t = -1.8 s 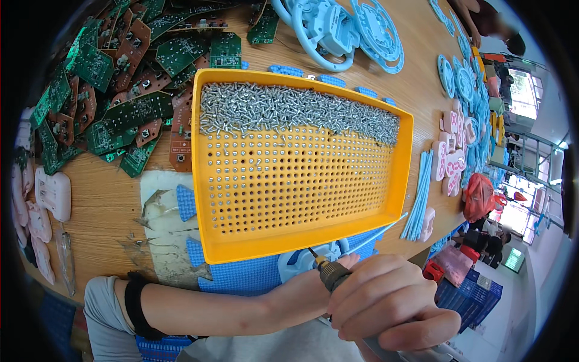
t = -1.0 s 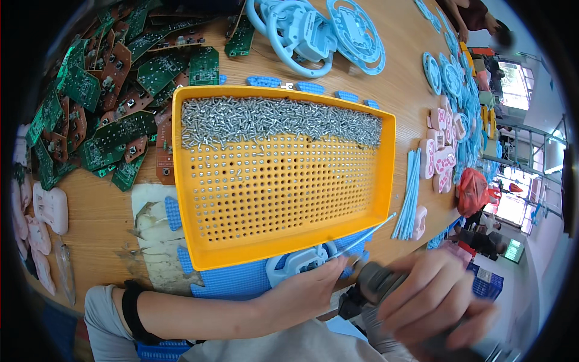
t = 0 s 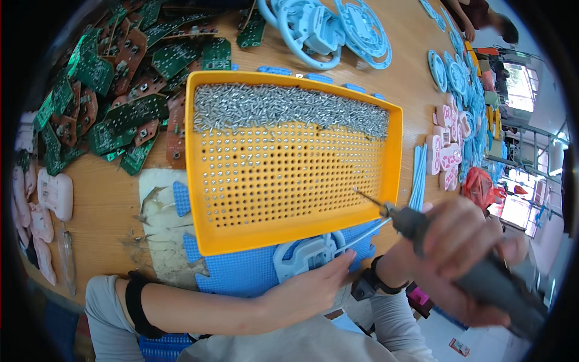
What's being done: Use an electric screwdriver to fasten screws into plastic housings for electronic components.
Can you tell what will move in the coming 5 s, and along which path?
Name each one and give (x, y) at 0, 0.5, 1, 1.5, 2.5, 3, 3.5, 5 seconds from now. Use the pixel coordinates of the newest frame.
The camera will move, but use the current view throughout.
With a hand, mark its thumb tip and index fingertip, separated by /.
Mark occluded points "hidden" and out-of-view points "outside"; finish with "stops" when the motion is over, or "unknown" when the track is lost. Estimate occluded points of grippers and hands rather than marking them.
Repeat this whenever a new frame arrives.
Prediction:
grey electric screwdriver: (466, 267) (348, 345) (331, 343) (400, 337) (478, 218) (386, 353) (352, 348) (473, 230)
blue steering wheel housing with antenna: (308, 258) (314, 256) (315, 256) (306, 256) (303, 260) (320, 250) stops
left hand: (323, 285)/(343, 263) (331, 291)/(350, 265) (339, 285)/(346, 266) (323, 290)/(341, 265) (325, 294)/(347, 271) (297, 290)/(339, 259) (296, 290)/(338, 259) (294, 298)/(341, 250)
right hand: (491, 340)/(508, 251) outside outside outside (490, 267)/(475, 183) outside outside/(358, 360) (476, 281)/(468, 186)

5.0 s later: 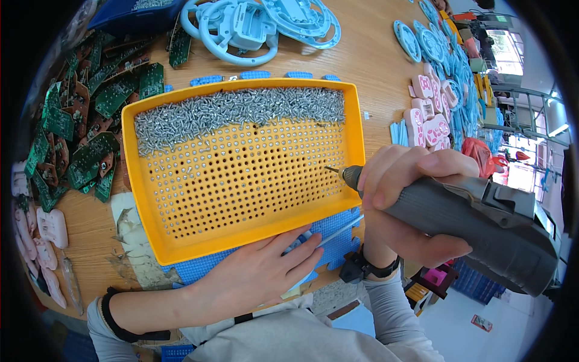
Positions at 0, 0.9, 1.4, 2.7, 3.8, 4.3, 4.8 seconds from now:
grey electric screwdriver: (452, 217) (407, 352) (370, 348) (458, 233) (415, 321) (409, 328) (435, 327)
blue steering wheel housing with antenna: (297, 246) (294, 270) (295, 267) (281, 258) (282, 253) (279, 253) (285, 254)
left hand: (278, 301)/(317, 248) (272, 297)/(310, 241) (280, 295)/(312, 240) (285, 291)/(313, 239) stops
right hand: (465, 281)/(437, 160) (374, 351)/(382, 338) (340, 347)/(355, 338) (459, 285)/(443, 176) outside/(407, 297) outside/(387, 301) (383, 357)/(362, 293)

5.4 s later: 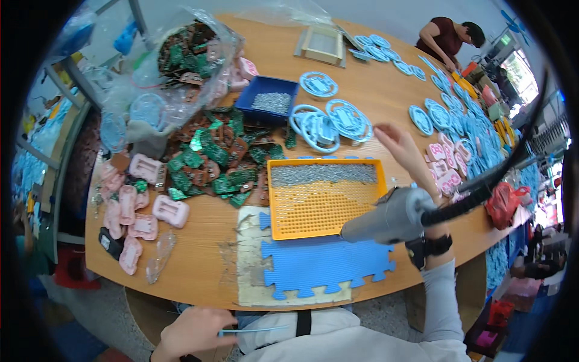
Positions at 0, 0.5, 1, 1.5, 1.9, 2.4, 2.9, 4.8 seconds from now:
round blue plastic housing half: (348, 119) (349, 121) (385, 278) (318, 269) (305, 270) (304, 275) stops
brown circuit board: hidden hidden (239, 259) (257, 260) (248, 267) (297, 276) (294, 275) (299, 274)
left hand: (238, 344)/(236, 323) (234, 187)/(231, 173) (232, 268)/(235, 258) (256, 274)/(258, 262) (243, 269)/(245, 262) (283, 286)/(296, 276) (282, 283)/(294, 275) (301, 291)/(298, 274)
right hand: (373, 134)/(371, 127) (353, 119)/(363, 109) (386, 265)/(381, 250) (334, 262)/(338, 239) (326, 265)/(325, 246) (370, 249)/(370, 236) (417, 202)/(424, 200) (368, 263)/(366, 258)

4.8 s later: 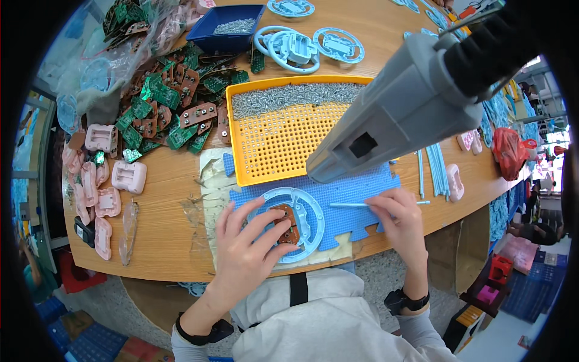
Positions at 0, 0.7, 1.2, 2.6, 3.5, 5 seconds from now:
grey electric screwdriver: (398, 113) (398, 113) (398, 113) (493, 162) (469, 157) (368, 256)
round blue plastic housing half: (288, 224) (290, 224) (298, 220) (302, 228) (302, 235) (304, 226)
brown circuit board: (285, 225) (287, 225) (297, 221) (297, 229) (294, 236) (299, 228)
thin blue plastic rod: (378, 205) (351, 207) (353, 202) stops
left hand: (290, 248)/(284, 226) (294, 249)/(291, 226) (303, 244)/(298, 221) (302, 250)/(296, 228) (298, 260)/(294, 234) (305, 253)/(301, 225)
right hand: (372, 208)/(369, 201) (345, 213)/(341, 209) (351, 206)/(346, 201) (517, 168)/(468, 105) (473, 186)/(433, 100) (344, 250)/(348, 233)

